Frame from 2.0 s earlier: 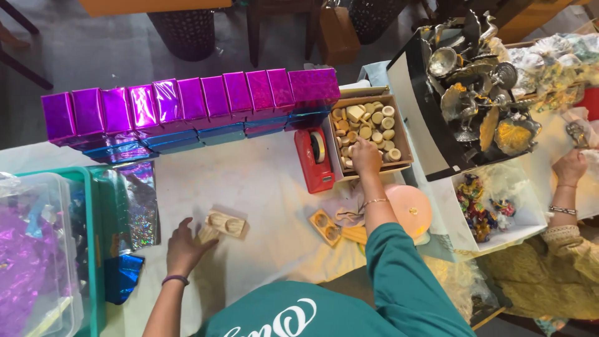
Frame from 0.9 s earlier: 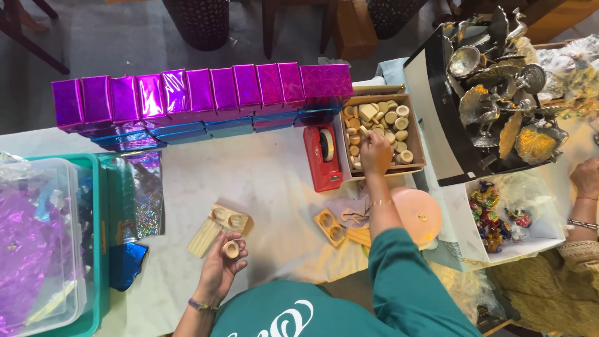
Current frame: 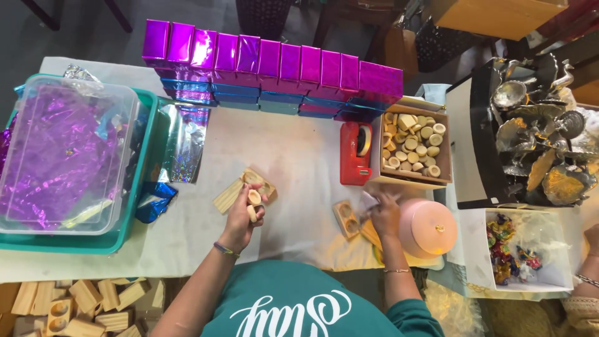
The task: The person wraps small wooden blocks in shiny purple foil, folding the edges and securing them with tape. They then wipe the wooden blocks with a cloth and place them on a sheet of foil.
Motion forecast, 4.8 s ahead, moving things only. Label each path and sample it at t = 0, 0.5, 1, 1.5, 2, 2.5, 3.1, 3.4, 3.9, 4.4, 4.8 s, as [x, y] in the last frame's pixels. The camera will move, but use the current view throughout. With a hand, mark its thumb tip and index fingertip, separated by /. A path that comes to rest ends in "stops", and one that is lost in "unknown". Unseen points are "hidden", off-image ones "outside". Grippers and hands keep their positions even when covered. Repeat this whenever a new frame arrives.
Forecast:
small round wooden cup: [255, 198] [258, 194] [261, 190] [264, 186] [261, 194] [259, 183] [263, 178] stops
small round wooden cup: [252, 213] hidden hidden hidden hidden hidden [233, 200] [258, 189] [262, 190] hidden hidden
pale pink cloth: [376, 197] [272, 208] [273, 185] [286, 200] [310, 194] [310, 194] [295, 207] [288, 182] [273, 179] [280, 187] [280, 181]
left hand: [248, 188]/[260, 187] [271, 194]/[281, 196] [271, 192]/[275, 187] [271, 186]/[265, 178] [257, 195]/[253, 183] [235, 206]/[221, 188] [231, 189]/[234, 185] [255, 189]/[260, 179] [258, 189]/[265, 177] [279, 202]/[272, 176] [270, 193]/[280, 184]
right hand: [373, 207]/[368, 195] [283, 221]/[279, 213] [282, 198]/[280, 198] [293, 187]/[290, 189] [259, 209]/[257, 191] [262, 197]/[262, 173] [307, 210]/[306, 193] [293, 187]/[291, 179] [268, 204]/[264, 195] [277, 198]/[275, 191] [282, 201]/[279, 193]

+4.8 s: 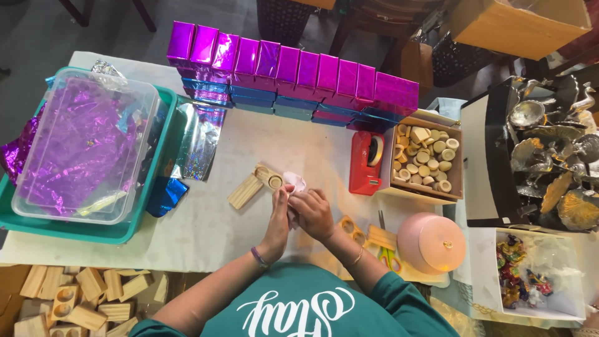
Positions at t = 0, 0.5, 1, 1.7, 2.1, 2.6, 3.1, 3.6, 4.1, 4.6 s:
wooden block with two round holes: [269, 177] [269, 177] [269, 177] [271, 176] [269, 179] [280, 184] [267, 186] stops
flat wooden lid: [245, 192] [245, 192] [245, 192] [254, 183] [239, 168] [277, 179] [267, 181] [267, 181] [267, 181] [268, 186]
pale pink cloth: [294, 185] [305, 187] [327, 203] [355, 197] stops
purple and silver foil sheet: [199, 142] [199, 142] [199, 142] [199, 142] [199, 142] [199, 142] [199, 142] [205, 134] [205, 134] [186, 130]
left hand: [283, 196]/[293, 188] [284, 200]/[290, 186] [273, 182]/[269, 174] [258, 196]/[244, 172] [228, 158]/[230, 148] [274, 187]/[273, 172] [230, 165]/[217, 160] [200, 158]/[198, 159] [191, 149]/[188, 147] [171, 133]/[171, 129]
right hand: [294, 205]/[291, 197] [293, 202]/[291, 193] [334, 198]/[332, 190] [277, 203]/[289, 174] [275, 198]/[278, 174] [277, 195]/[280, 171] [283, 198]/[287, 173] [299, 201]/[303, 188] [296, 200]/[298, 185] [280, 200]/[283, 176]

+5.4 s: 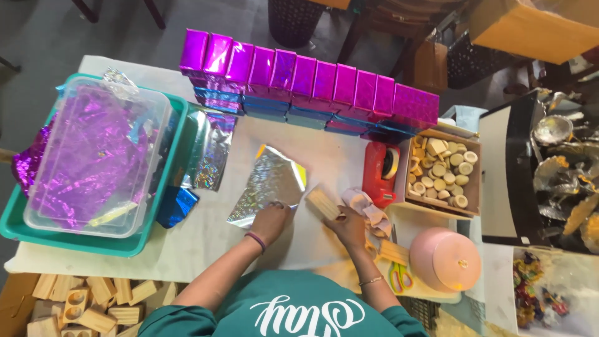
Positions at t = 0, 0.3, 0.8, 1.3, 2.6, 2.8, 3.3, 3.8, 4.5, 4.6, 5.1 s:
wooden block with two round holes: [323, 206] [321, 202] [308, 201] [306, 204] [287, 199] stops
flat wooden lid: [324, 202] [323, 198] [309, 198] [306, 201] [287, 196] [287, 196] hidden hidden hidden hidden hidden
purple and silver foil sheet: [269, 184] [294, 201] [250, 188] [282, 182] [289, 182] [290, 183] [288, 185] [285, 183] stops
left hand: [282, 213]/[283, 211] [281, 224]/[280, 205] [272, 231]/[259, 204] [280, 239]/[282, 215] [266, 222]/[269, 208] [271, 207]/[273, 197] [273, 196]/[273, 193] [270, 197]/[275, 188] [259, 196]/[254, 181] [255, 185]/[249, 179] [273, 197]/[270, 184]
right hand: [323, 221]/[335, 209] [324, 218]/[338, 203] [310, 217]/[322, 202] [310, 218]/[323, 202] [304, 218]/[303, 194] [308, 212]/[307, 197] [314, 201]/[320, 191] [290, 216]/[291, 194] stops

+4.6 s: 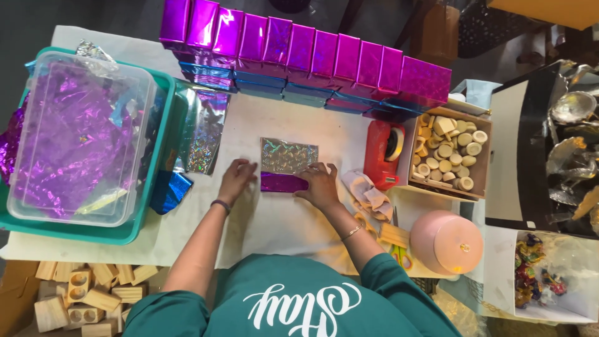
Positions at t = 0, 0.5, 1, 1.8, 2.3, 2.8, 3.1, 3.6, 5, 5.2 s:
wooden block with two round holes: [285, 183] [289, 186] [296, 186] [294, 185] [294, 185] [294, 184] [294, 183] [296, 183] [296, 193] [296, 193]
piece of clear tape: hidden hidden hidden [387, 170] [390, 172] [388, 179] [386, 181] [385, 188] [287, 182] [289, 183]
left hand: [257, 169]/[251, 162] [277, 182]/[273, 169] [281, 191]/[283, 182] [280, 193]/[280, 179] [279, 193]/[281, 178] [279, 194]/[280, 178] [280, 195]/[281, 178] [283, 197]/[281, 179] [281, 197]/[282, 190] [282, 197]/[283, 190]
right hand: [294, 198]/[297, 177] [295, 199]/[296, 178] [313, 192]/[319, 173] [387, 172]/[388, 172] [393, 177]/[394, 175] [390, 183]/[394, 183] [388, 184]/[388, 184] [382, 189]/[383, 187] [293, 185]/[291, 176] [295, 186]/[294, 172]

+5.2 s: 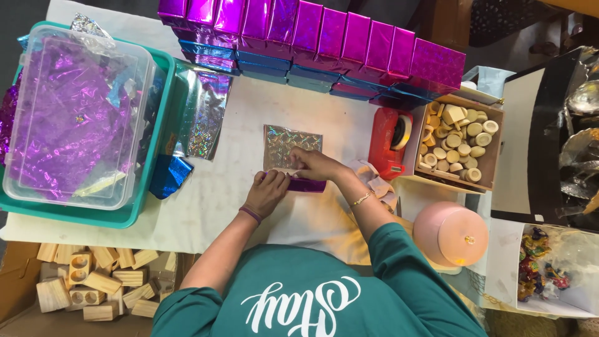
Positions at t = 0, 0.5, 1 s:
left hand: [283, 186]/[285, 178] [284, 187]/[284, 175] [287, 163]/[280, 145]
right hand: [297, 175]/[296, 161] [302, 178]/[303, 168] [322, 153]/[330, 140]

